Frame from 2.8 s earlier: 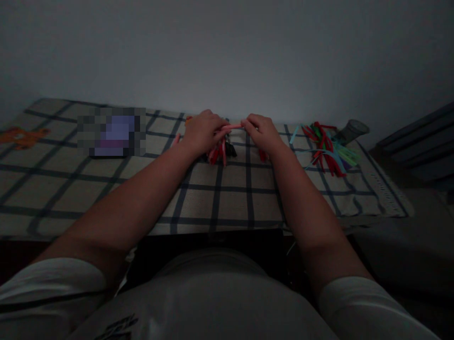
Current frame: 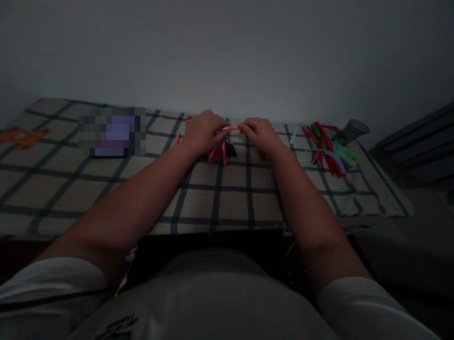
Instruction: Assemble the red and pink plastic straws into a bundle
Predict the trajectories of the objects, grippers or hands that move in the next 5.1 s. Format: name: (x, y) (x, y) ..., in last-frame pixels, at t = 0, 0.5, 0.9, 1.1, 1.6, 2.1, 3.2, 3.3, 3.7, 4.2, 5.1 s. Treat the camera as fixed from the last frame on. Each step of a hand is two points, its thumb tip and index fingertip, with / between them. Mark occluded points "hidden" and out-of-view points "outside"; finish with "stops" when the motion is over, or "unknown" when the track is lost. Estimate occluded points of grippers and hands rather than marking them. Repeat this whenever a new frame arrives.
pink pen: (230, 127) (229, 127) (230, 127) (230, 126) (237, 119) (246, 129) (247, 134) (249, 136) (254, 142) (256, 147) hidden
left hand: (227, 130)/(226, 128) (228, 129)/(227, 127) (227, 129)/(228, 127) (228, 129)/(228, 126) (228, 127)/(233, 121) (238, 152)/(248, 128) (238, 138)/(240, 128) (236, 137)/(238, 128) (234, 137)/(236, 126) (228, 138)/(233, 122) (222, 138)/(222, 130)
right hand: (233, 123)/(238, 135) (234, 125)/(237, 135) (234, 125)/(238, 135) (234, 125)/(238, 134) (247, 98)/(248, 118) (255, 94)/(244, 113) (241, 114)/(242, 127) (242, 120)/(242, 126) (249, 133)/(248, 127) (252, 135)/(251, 131) (234, 140)/(231, 138)

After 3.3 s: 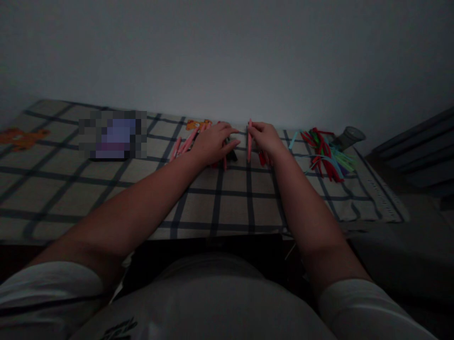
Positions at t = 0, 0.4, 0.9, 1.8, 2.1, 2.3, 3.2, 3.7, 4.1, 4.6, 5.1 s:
pink pen: (250, 141) (254, 147) (256, 151) hidden hidden hidden hidden hidden hidden hidden hidden
black pen: hidden hidden (232, 151) (232, 151) (232, 151) (232, 151) (233, 149) (233, 144) (235, 145) (240, 139) (236, 135)
left hand: (237, 142)/(239, 133) (235, 142)/(237, 131) (229, 143)/(234, 127) (223, 142)/(223, 134) (223, 142)/(223, 136) (223, 141)/(224, 136) (229, 145)/(230, 148) (228, 146)/(232, 147) (229, 146)/(234, 148) (228, 147)/(230, 150) (233, 137)/(230, 141)
right hand: (243, 125)/(242, 131) (250, 138)/(248, 131) (252, 140)/(251, 135) (235, 144)/(231, 142) (233, 151)/(226, 146) (234, 151)/(228, 147) (235, 149)/(229, 148) (235, 150)/(235, 152) (241, 151)/(236, 147) (242, 144)/(236, 143) (229, 143)/(239, 137)

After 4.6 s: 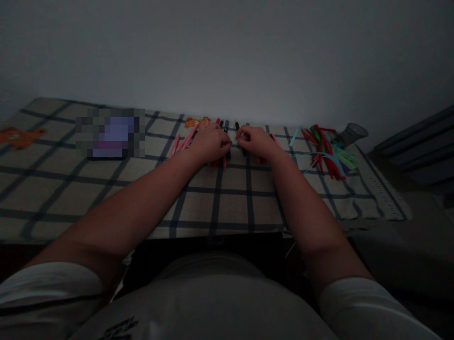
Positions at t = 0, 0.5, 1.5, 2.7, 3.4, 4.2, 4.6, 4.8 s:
black pen: (240, 137) (235, 133) (234, 126) (244, 131) (245, 139) (238, 126) (230, 129) (229, 131)
left hand: (227, 145)/(230, 148) (232, 135)/(229, 139) (232, 132)/(228, 131) (235, 147)/(245, 131) (238, 160)/(246, 148) (225, 138)/(233, 127) (228, 134)/(230, 128) (227, 135)/(228, 128)
right hand: (242, 142)/(235, 141) (229, 140)/(238, 135) (243, 109)/(244, 125) (250, 96)/(250, 120) (241, 103)/(246, 124) (247, 103)/(246, 119) (231, 117)/(235, 130) (229, 115)/(240, 136)

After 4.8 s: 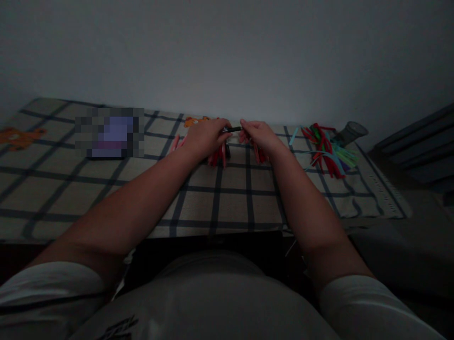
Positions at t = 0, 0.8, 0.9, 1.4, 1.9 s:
left hand: (227, 134)/(228, 127) (229, 132)/(226, 133) (229, 131)/(225, 133) stops
right hand: (229, 113)/(239, 135) (229, 120)/(241, 137) (230, 120)/(241, 136) (233, 130)/(241, 135) (232, 117)/(244, 134)

